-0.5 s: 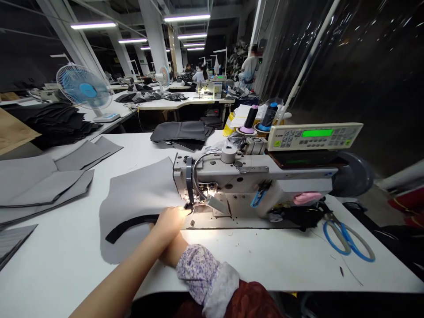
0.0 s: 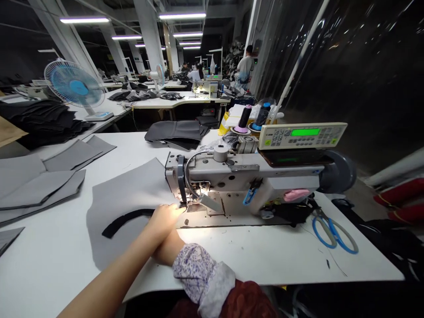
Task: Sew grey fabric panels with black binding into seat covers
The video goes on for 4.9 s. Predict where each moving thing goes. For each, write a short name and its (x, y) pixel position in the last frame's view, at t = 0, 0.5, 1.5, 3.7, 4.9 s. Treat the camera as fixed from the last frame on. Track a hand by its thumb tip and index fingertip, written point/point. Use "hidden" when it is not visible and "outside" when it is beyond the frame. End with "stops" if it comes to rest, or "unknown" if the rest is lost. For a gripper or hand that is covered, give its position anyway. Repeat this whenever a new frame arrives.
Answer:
grey and black seat cover panel: (126, 203) (114, 224) (111, 234) (114, 228) (117, 245)
black binding strip: (127, 217) (139, 229) (169, 261) (159, 168) (141, 176)
left hand: (179, 214)/(181, 215) (180, 221)/(186, 213) (177, 227)/(185, 220) (177, 214)/(184, 214) (174, 218)/(180, 214)

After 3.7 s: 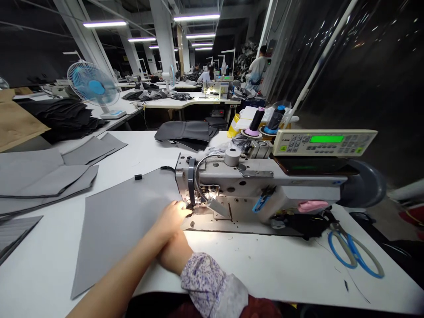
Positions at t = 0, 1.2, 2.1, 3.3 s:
grey and black seat cover panel: (123, 225) (126, 245) (129, 239) (129, 232)
black binding strip: (168, 169) (154, 177) stops
left hand: (183, 215)/(190, 216) (180, 220)/(185, 215) (185, 236)/(191, 218) (182, 223)/(190, 220)
right hand: (154, 240)/(150, 231) (192, 238)/(182, 232) (192, 223)/(188, 222) (187, 236)/(181, 231)

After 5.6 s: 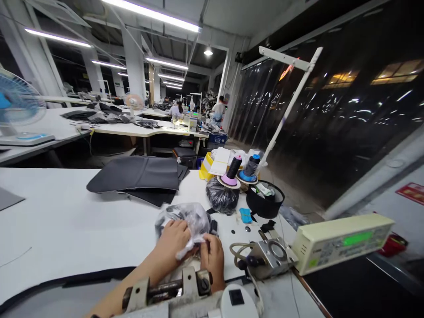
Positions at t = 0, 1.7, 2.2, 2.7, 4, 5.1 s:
grey and black seat cover panel: (73, 299) (73, 299) hidden hidden hidden outside
clear plastic bag of labels: (184, 225) (184, 242) stops
right hand: (206, 242)/(200, 239) outside outside outside outside outside

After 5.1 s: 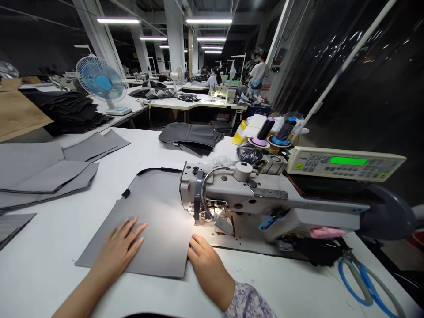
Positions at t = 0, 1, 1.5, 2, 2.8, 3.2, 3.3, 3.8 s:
grey and black seat cover panel: (146, 225) (153, 202) (155, 195) (158, 185) (159, 184) (153, 187) (141, 193) (136, 207)
left hand: (141, 239)/(147, 224) (146, 217)/(150, 207) (151, 208)/(154, 198) (156, 198)/(158, 190) (168, 213)/(175, 202) (148, 202)/(158, 199) (140, 215)/(151, 206) (140, 234)/(159, 219)
right hand: (190, 254)/(178, 246) (200, 252)/(188, 246) (201, 240)/(190, 237) (195, 237)/(189, 230) (198, 245)/(190, 239) (198, 248)/(190, 244) (209, 251)/(205, 246) (253, 228)/(252, 224)

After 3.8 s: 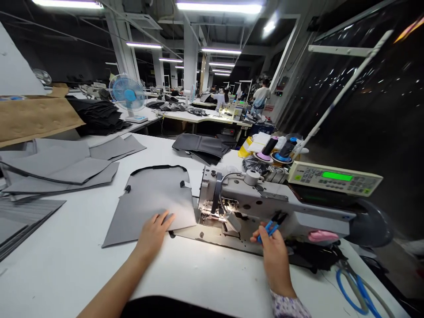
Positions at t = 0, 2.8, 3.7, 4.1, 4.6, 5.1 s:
grey and black seat cover panel: (152, 203) (135, 269) (124, 256) (136, 266) (140, 257) (144, 258)
blue-handled scissors: (356, 287) (267, 274) (198, 253) (180, 247) (164, 250) (170, 237)
left hand: (156, 227)/(173, 216) (153, 226)/(149, 230) (147, 240)/(141, 246) (133, 233)/(139, 218) (46, 269)/(38, 287) (49, 253)/(64, 274)
right hand: (258, 228)/(257, 227) (233, 268)/(240, 251) (186, 255)/(191, 253) (170, 253)/(172, 243) (150, 259)/(153, 246) (161, 244)/(157, 235)

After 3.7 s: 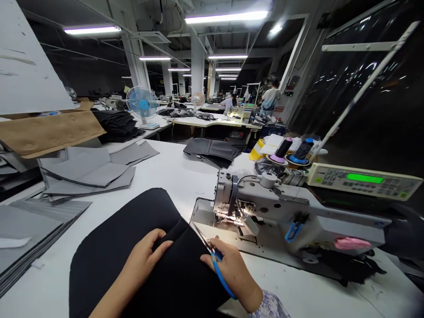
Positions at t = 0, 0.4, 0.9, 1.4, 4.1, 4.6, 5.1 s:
grey and black seat cover panel: (142, 256) (152, 268) (154, 259) (159, 261) (209, 149) stops
blue-handled scissors: (215, 256) (193, 250) (176, 252) (182, 240) hidden hidden hidden
large grey fabric panel: (33, 230) (33, 230) (33, 230) (33, 230) (33, 230) (33, 230) outside
left hand: (168, 240)/(162, 245) (153, 233)/(158, 220) (80, 263)/(74, 280) (83, 249)/(94, 269) (169, 173)/(170, 172) (106, 175)/(106, 179) (61, 234)/(63, 229)
right hand: (204, 257)/(210, 254) (188, 254)/(190, 244) (170, 259)/(171, 247) (178, 245)/(175, 236) unknown

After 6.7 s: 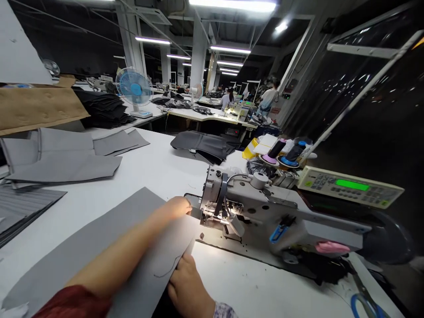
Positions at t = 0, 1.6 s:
narrow grey fabric panel: (179, 243) (191, 264)
large grey fabric panel: (93, 252) (118, 251)
left hand: (191, 206)/(192, 210) (194, 221)/(191, 223)
right hand: (170, 280)/(162, 281) (190, 257)/(182, 261)

